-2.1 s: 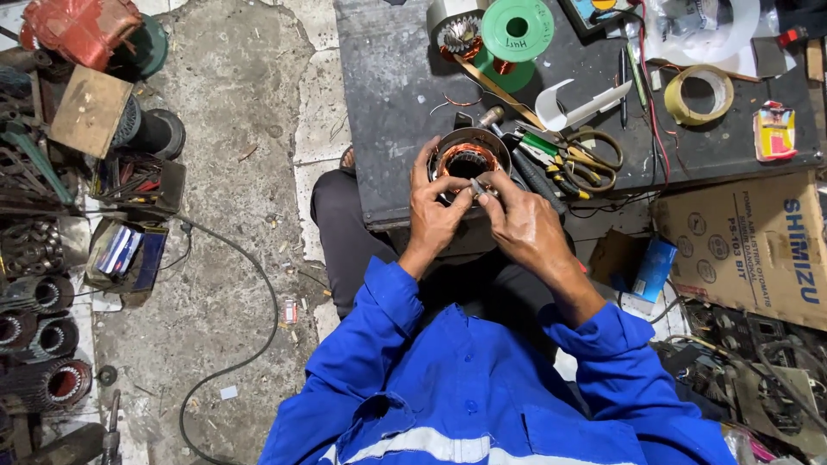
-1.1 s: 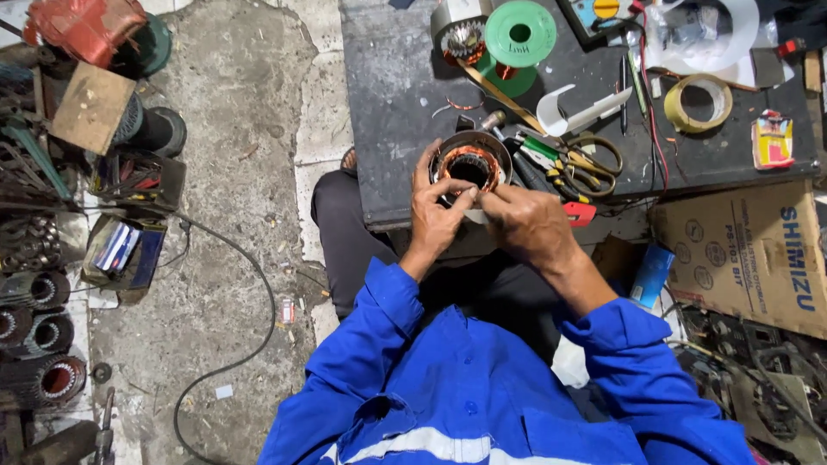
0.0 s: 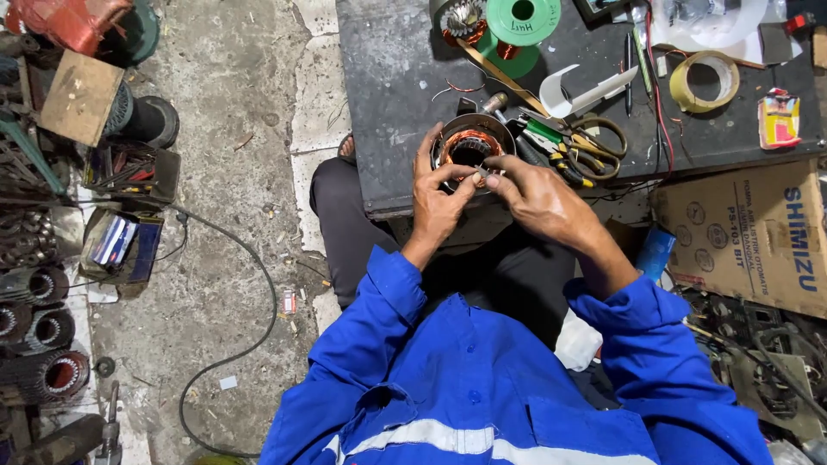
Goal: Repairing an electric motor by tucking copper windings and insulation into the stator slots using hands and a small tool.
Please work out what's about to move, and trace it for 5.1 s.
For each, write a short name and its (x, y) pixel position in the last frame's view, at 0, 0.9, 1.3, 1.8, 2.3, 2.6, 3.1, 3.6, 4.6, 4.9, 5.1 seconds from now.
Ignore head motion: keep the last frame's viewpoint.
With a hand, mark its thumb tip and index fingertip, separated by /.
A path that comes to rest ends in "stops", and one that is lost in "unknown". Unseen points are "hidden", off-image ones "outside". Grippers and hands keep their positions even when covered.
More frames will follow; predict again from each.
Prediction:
red-handled utility knife: (499, 183) (491, 186) (510, 173) (493, 187) (540, 144) (494, 186) (494, 181) (494, 188) (545, 152) (492, 186) (489, 185)
right hand: (488, 175)/(484, 161) (487, 186)/(483, 172) (502, 180)/(496, 159) (486, 186)/(482, 170) (524, 159)/(517, 130) (485, 186)/(483, 167) (490, 178)/(487, 166) (486, 187)/(482, 166) (525, 158)/(522, 132) (485, 190)/(481, 171) (483, 187)/(482, 174)

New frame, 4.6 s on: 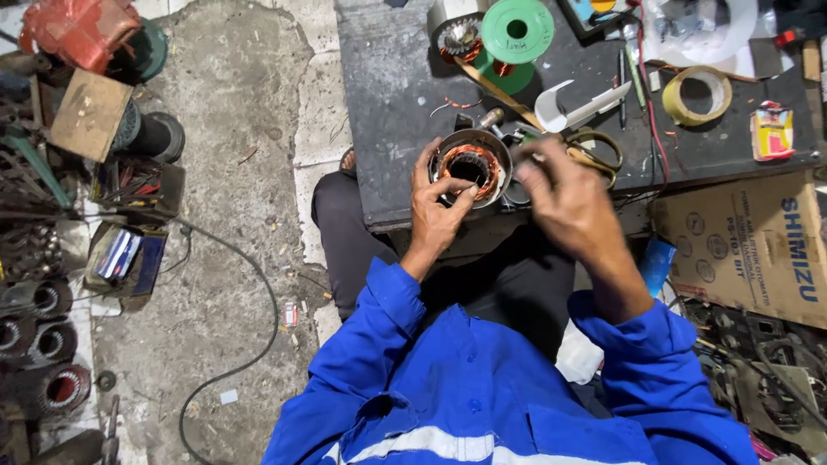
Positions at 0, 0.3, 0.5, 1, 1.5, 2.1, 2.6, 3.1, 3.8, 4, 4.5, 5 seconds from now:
red-handled utility knife: (540, 165) (489, 199) (487, 197) (497, 191) (516, 184) (518, 174) (492, 185) (502, 176) (495, 190) (491, 192) (489, 194) (559, 137)
right hand: (520, 171)/(517, 147) (482, 202)/(478, 183) (481, 200)/(480, 186) (488, 186)/(482, 170) (506, 189)/(499, 166) (502, 169)/(492, 152) (484, 186)/(485, 195) (494, 184)/(490, 168) (479, 185)/(475, 176) (475, 190)/(476, 181) (481, 195)/(478, 181) (539, 136)/(535, 117)

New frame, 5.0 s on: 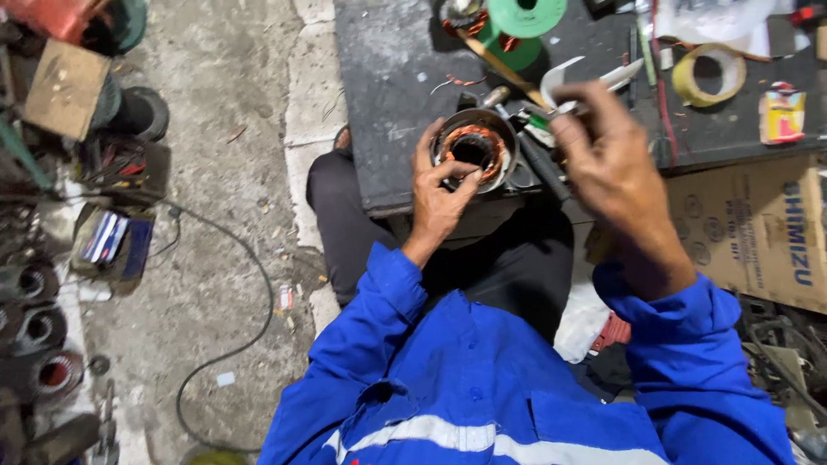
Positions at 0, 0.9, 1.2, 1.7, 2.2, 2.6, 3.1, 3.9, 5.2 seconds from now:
red-handled utility knife: (576, 119) (498, 166) (518, 173) (527, 169) (495, 180) (494, 179) (500, 178) (503, 176) (704, 192)
right hand: (555, 118)/(550, 97) (476, 165)/(488, 165) (513, 181)/(504, 165) (521, 157)/(507, 170) (484, 179)/(483, 166) (491, 176)/(485, 165) (491, 179)/(489, 163) (492, 177)/(491, 154) (666, 156)/(669, 166)

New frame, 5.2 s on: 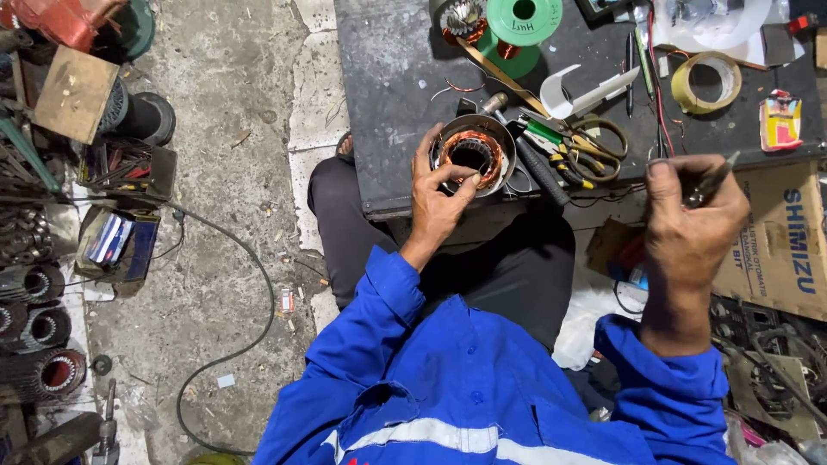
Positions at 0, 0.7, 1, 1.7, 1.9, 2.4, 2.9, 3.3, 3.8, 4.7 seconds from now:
red-handled utility knife: (698, 196) (496, 186) (492, 182) (506, 169) (498, 174) (507, 183) (523, 165) (494, 180) (491, 183) (510, 178)
right hand: (660, 161)/(663, 171) (491, 184)/(487, 166) (487, 183)/(483, 170) (486, 174)/(497, 165) (483, 180)/(493, 172) (503, 187)/(505, 180) (519, 163)/(512, 168) (484, 177)/(483, 169) (487, 182)/(483, 173) (488, 179)/(494, 164)

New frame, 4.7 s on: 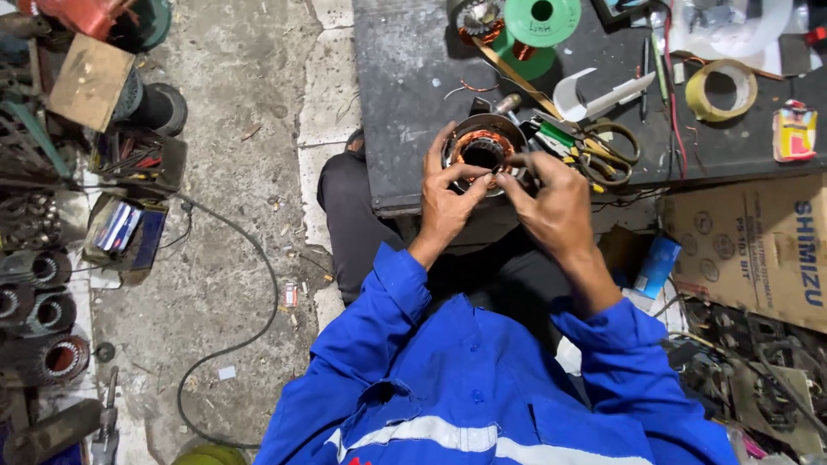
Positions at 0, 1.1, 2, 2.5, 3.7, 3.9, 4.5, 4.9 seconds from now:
red-handled utility knife: (521, 177) (532, 200) (518, 179) (502, 181) (501, 178) (557, 147) (526, 169) (514, 169)
right hand: (499, 178)/(505, 163) (515, 185)/(508, 180) (509, 170)/(502, 160) (495, 181)/(495, 171) (500, 177)/(493, 166) (550, 144)/(545, 121) (515, 169)/(506, 148) (496, 169)/(500, 162)

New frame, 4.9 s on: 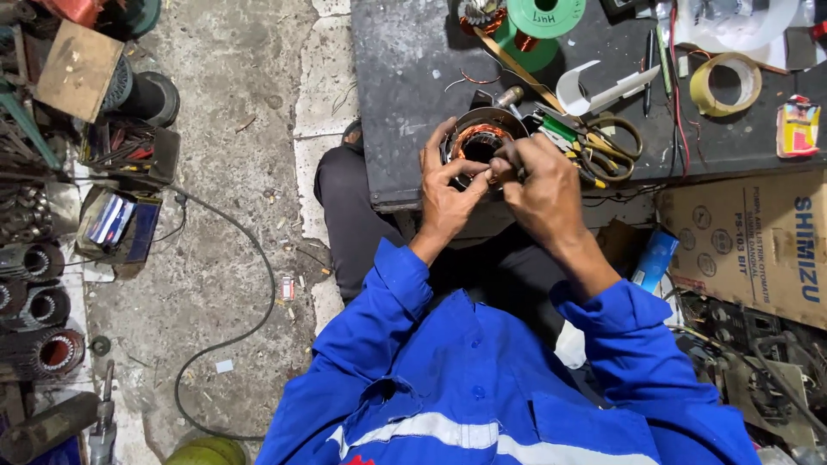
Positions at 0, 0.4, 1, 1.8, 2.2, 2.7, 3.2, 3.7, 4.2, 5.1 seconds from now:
red-handled utility knife: (517, 165) (524, 176) (533, 167) (508, 175) (549, 155) (505, 174) (527, 171) (543, 148) (534, 152) (538, 163)
right hand: (498, 165)/(502, 158) (526, 187)/(515, 166) (529, 155)/(520, 171) (500, 172)/(494, 162) (534, 161)/(526, 141) (494, 176)/(494, 164) (510, 174)/(508, 156) (527, 148)/(517, 132) (504, 150)/(506, 149) (506, 168)/(498, 150)

